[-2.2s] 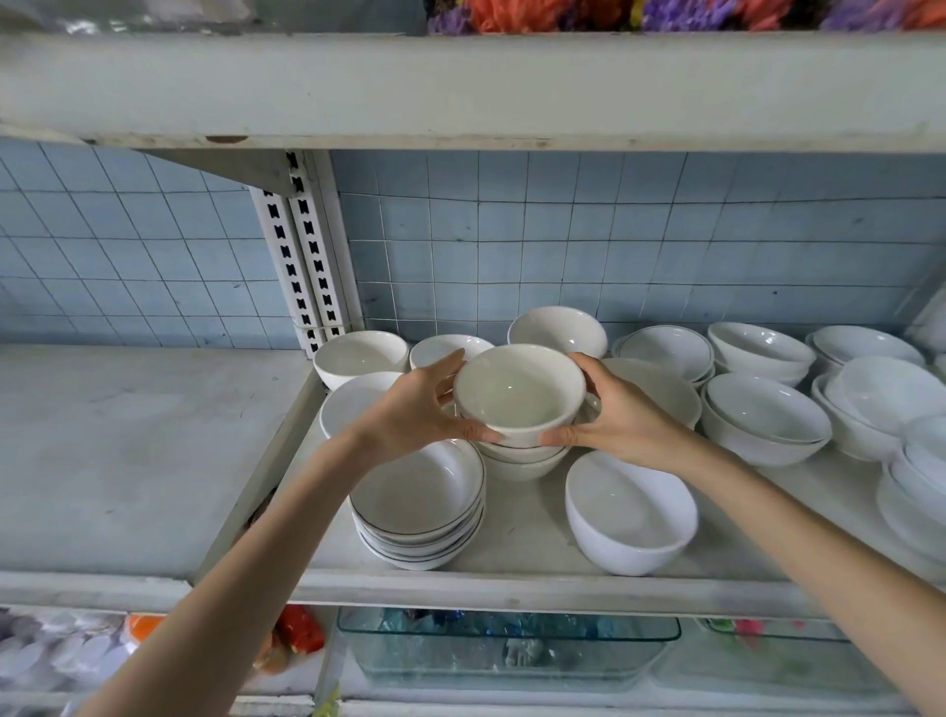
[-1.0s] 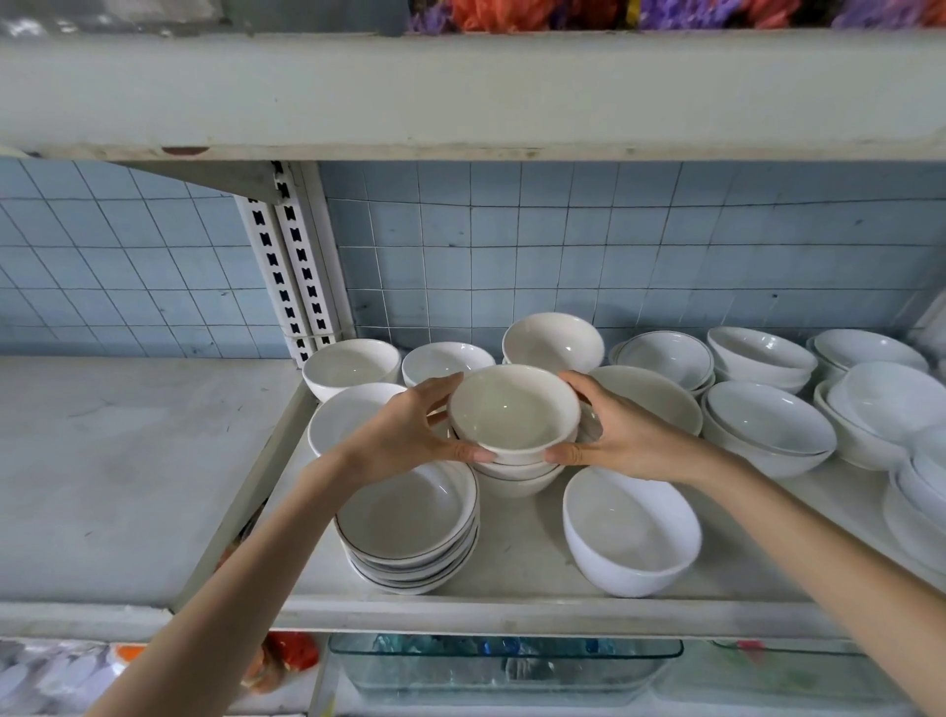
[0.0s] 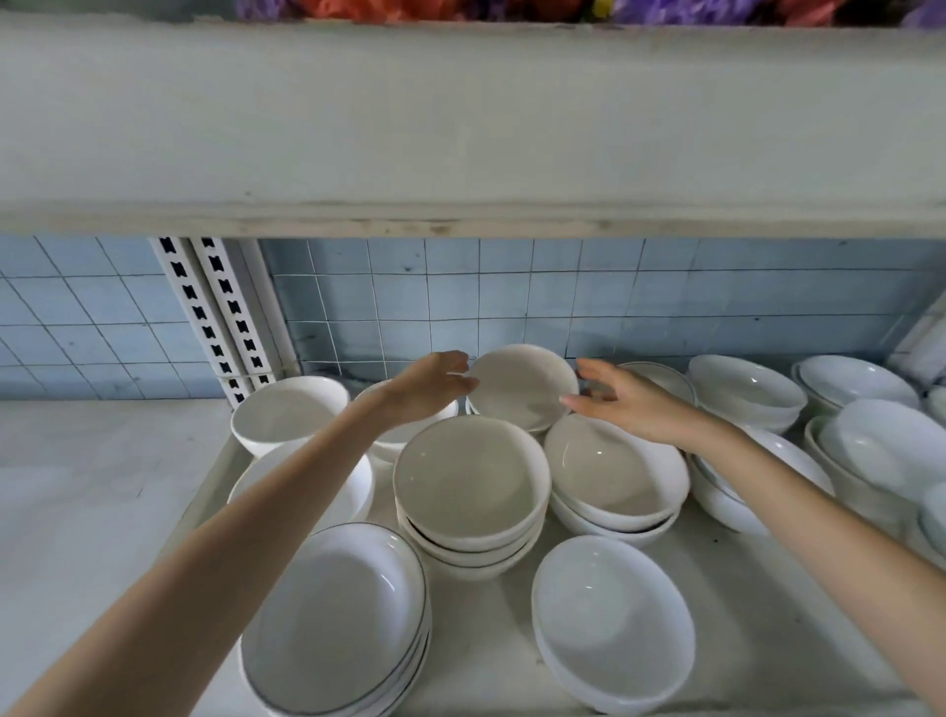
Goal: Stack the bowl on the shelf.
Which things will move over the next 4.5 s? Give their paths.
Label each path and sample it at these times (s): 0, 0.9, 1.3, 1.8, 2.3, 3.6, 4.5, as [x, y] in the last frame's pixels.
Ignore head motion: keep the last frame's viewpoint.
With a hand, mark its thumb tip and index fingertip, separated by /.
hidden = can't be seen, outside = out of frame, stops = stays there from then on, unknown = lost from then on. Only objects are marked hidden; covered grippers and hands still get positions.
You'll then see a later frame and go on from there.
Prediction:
cream ceramic bowl: [522, 386] [523, 344] [526, 346] [500, 386] [480, 459] [473, 472] [469, 474]
cream ceramic bowl: [615, 472] [615, 472] [615, 472] [615, 472] [615, 472] [615, 472] [625, 496]
left hand: [473, 382]/[473, 370] [465, 361]/[475, 330] [484, 345]/[483, 339] [458, 423]/[441, 354] [462, 522]/[424, 420] [446, 530]/[436, 435] [455, 522]/[440, 444]
right hand: [551, 397]/[557, 375] [549, 398]/[553, 317] [550, 390]/[565, 317] [533, 429]/[546, 349] [518, 500]/[518, 405] [556, 545]/[553, 456] [628, 534]/[628, 535]

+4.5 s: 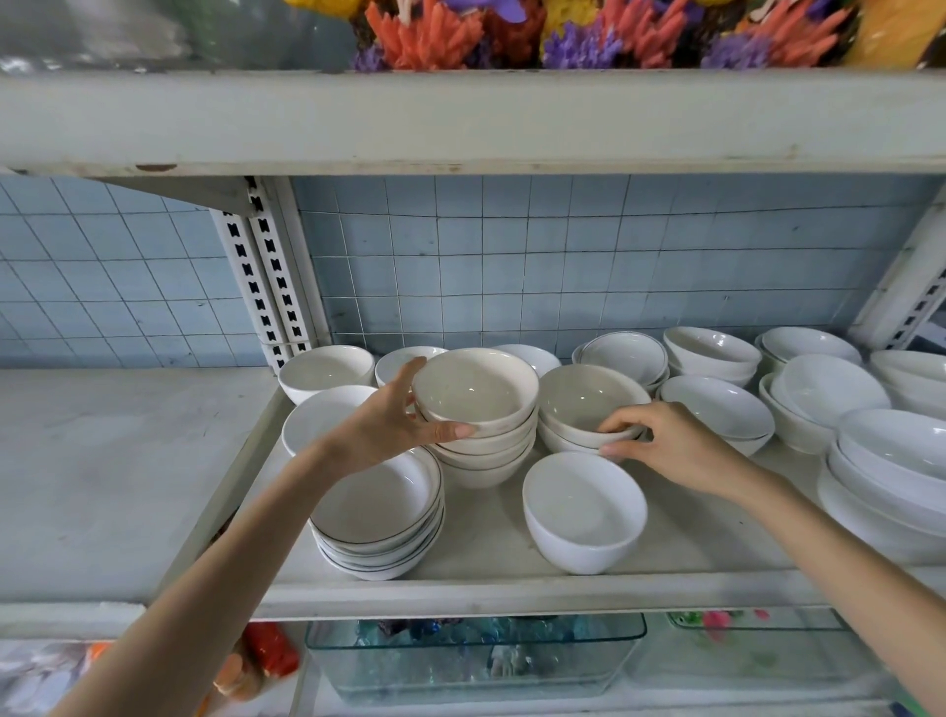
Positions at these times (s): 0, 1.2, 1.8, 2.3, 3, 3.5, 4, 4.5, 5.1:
cream ceramic bowl: [591, 405] [595, 380] [528, 339] [470, 377] stops
deep white bowl: [584, 510] [584, 510] [584, 510] [584, 510] [584, 510] [584, 510] [582, 511] [595, 510] [672, 508]
left hand: [463, 432]/[451, 371] [477, 433]/[449, 368] [473, 436]/[447, 364] [474, 438]/[439, 363] [474, 435]/[442, 366] [442, 446]/[425, 385] [592, 574]/[536, 478] [620, 570]/[566, 479] [689, 563]/[633, 466]
right hand: [600, 449]/[598, 445] [621, 377]/[619, 363] [556, 359]/[557, 346] [497, 406]/[497, 401] [496, 407]/[490, 402] [578, 429]/[566, 398] [601, 523]/[604, 459] [609, 566]/[626, 475] [729, 493]/[722, 454]

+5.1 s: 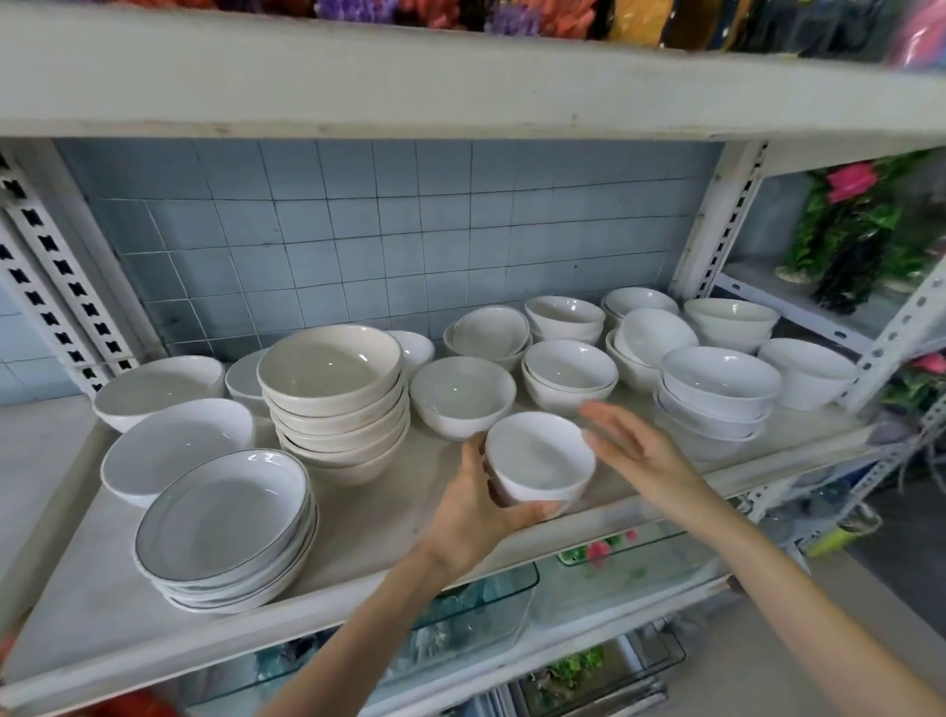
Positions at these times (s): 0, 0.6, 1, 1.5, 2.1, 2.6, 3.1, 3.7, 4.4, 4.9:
glossy white bowl: [571, 367] [565, 364] [567, 364] [570, 361] [523, 388] [522, 394] [458, 400] [205, 462] [143, 581] [135, 634]
left hand: [557, 509]/[504, 431] [554, 511]/[507, 426] [562, 514]/[511, 424] [521, 460]/[481, 406] [533, 378]/[510, 377] [528, 418]/[490, 366] [460, 448]/[404, 361] [187, 525]/[119, 421] [132, 683]/[90, 533] outside/[69, 574]
right hand: [582, 439]/[575, 405] [569, 395]/[559, 391] [571, 392]/[574, 386] [585, 347]/[584, 346] [551, 375]/[555, 372] [556, 432]/[560, 347] [490, 444]/[488, 348] [242, 530]/[278, 390] [166, 646]/[213, 487] [162, 706]/[222, 518]

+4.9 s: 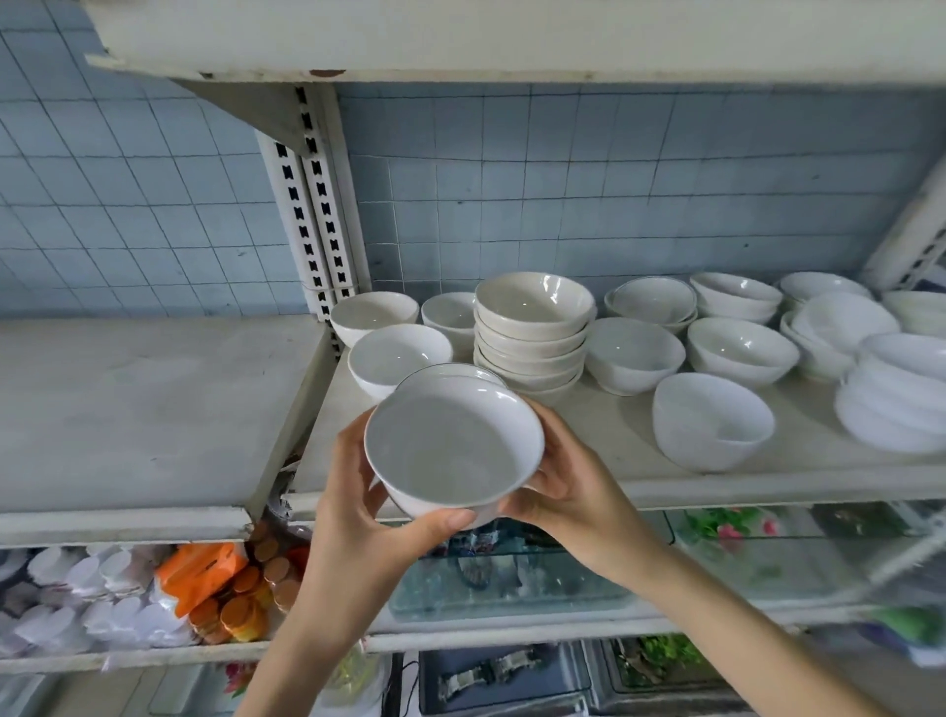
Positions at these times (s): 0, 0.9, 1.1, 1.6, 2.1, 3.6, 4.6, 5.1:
deep white bowl: [711, 421] [728, 419] [751, 420] [766, 418] stops
glossy white bowl: [454, 446] [657, 427] [664, 426] [651, 417] [641, 418] stops
shallow dark-rimmed white bowl: [652, 299] [652, 299] [652, 299] [652, 299] [652, 302] [666, 299] [673, 393] [563, 470]
left hand: [480, 527]/[407, 401] [698, 487]/[622, 396] [718, 479]/[625, 392] [683, 472]/[627, 391] [691, 465]/[619, 387] [680, 463]/[606, 383] [736, 430]/[642, 369] [606, 548]/[522, 426]
right hand: [482, 491]/[489, 391] [747, 457]/[771, 468] [766, 460]/[777, 457] [748, 334]/[736, 324] [674, 317]/[664, 312] [678, 303]/[683, 298] [736, 414]/[709, 389] [615, 523]/[569, 409]

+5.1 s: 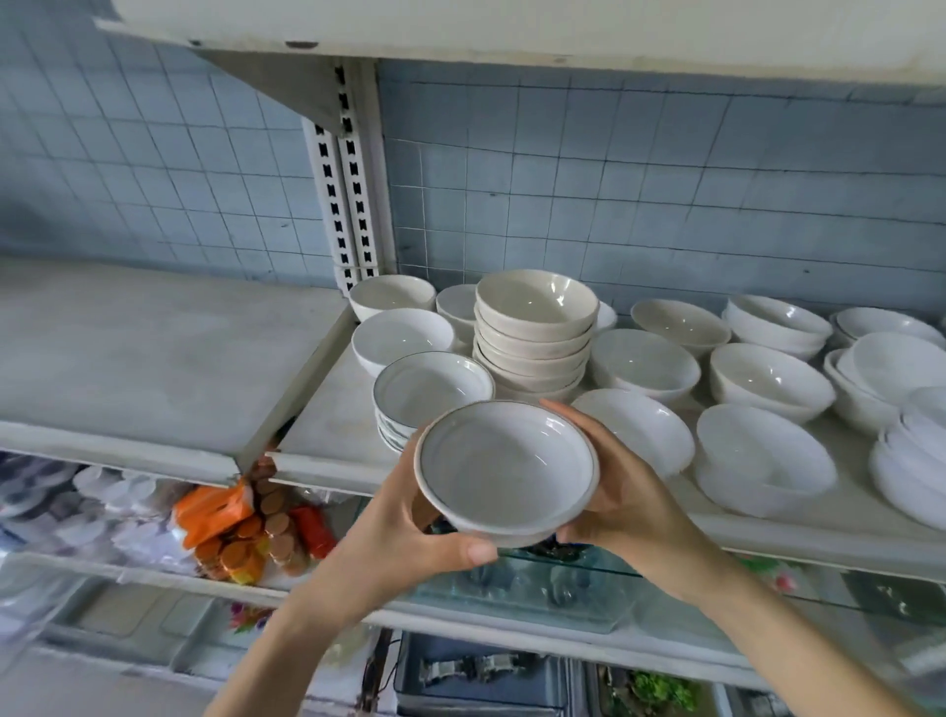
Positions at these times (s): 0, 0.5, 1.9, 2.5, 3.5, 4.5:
shallow dark-rimmed white bowl: [506, 472] [368, 424] [424, 380] [443, 380] stops
left hand: [511, 556]/[479, 421] [358, 504]/[338, 374] [397, 415]/[389, 350] [460, 449]/[428, 378] [682, 510]/[570, 403] [703, 512]/[630, 408]
right hand: [540, 534]/[533, 412] [399, 508]/[420, 382] [430, 423]/[463, 350] [602, 485]/[624, 414] [781, 498]/[772, 473] [794, 348]/[787, 324]

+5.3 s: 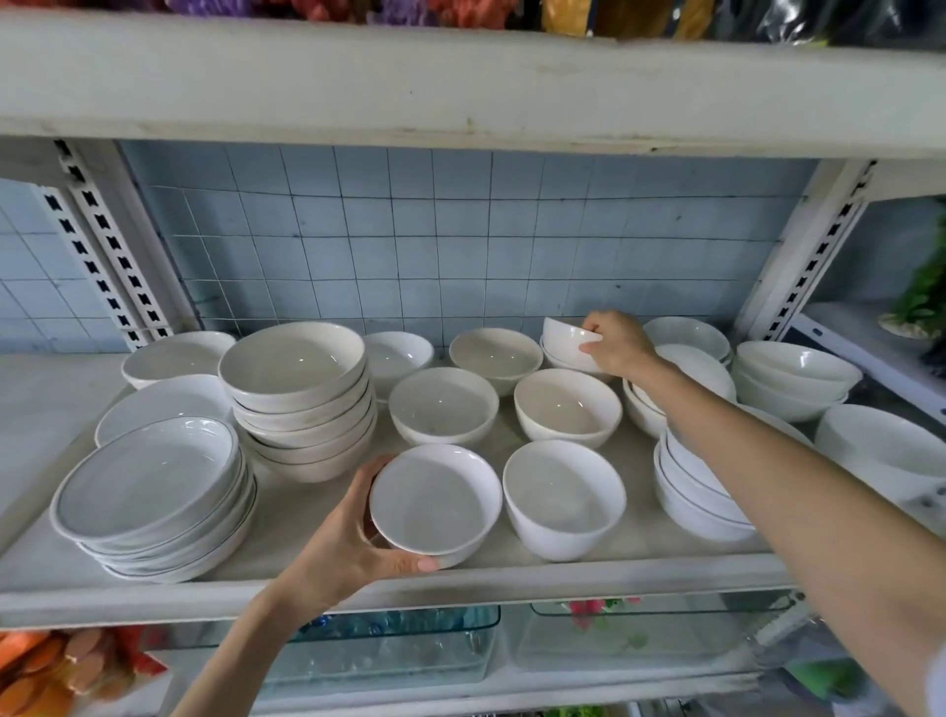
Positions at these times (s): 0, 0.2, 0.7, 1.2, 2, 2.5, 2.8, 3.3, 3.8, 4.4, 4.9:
off-white ceramic bowl: [573, 343] [578, 332] [568, 322] [516, 384] [505, 390] [408, 348] [300, 303] [282, 341] [285, 350] stops
left hand: [440, 585]/[413, 461] [440, 587]/[413, 463] [436, 548]/[412, 455] [510, 418]/[464, 357] [524, 451]/[450, 355] [409, 413]/[367, 324] [288, 345]/[267, 275] [273, 381]/[254, 324] [283, 392]/[259, 334] [278, 389]/[202, 329] [463, 561]/[387, 452]
right hand: [588, 345]/[587, 340] [590, 326]/[591, 322] [586, 310]/[577, 305] [549, 379]/[535, 367] [543, 444]/[530, 349] [432, 387]/[443, 305] [332, 338]/[343, 272] [296, 368]/[322, 310] [309, 379]/[329, 327] [408, 376]/[417, 335] [527, 535]/[525, 517]

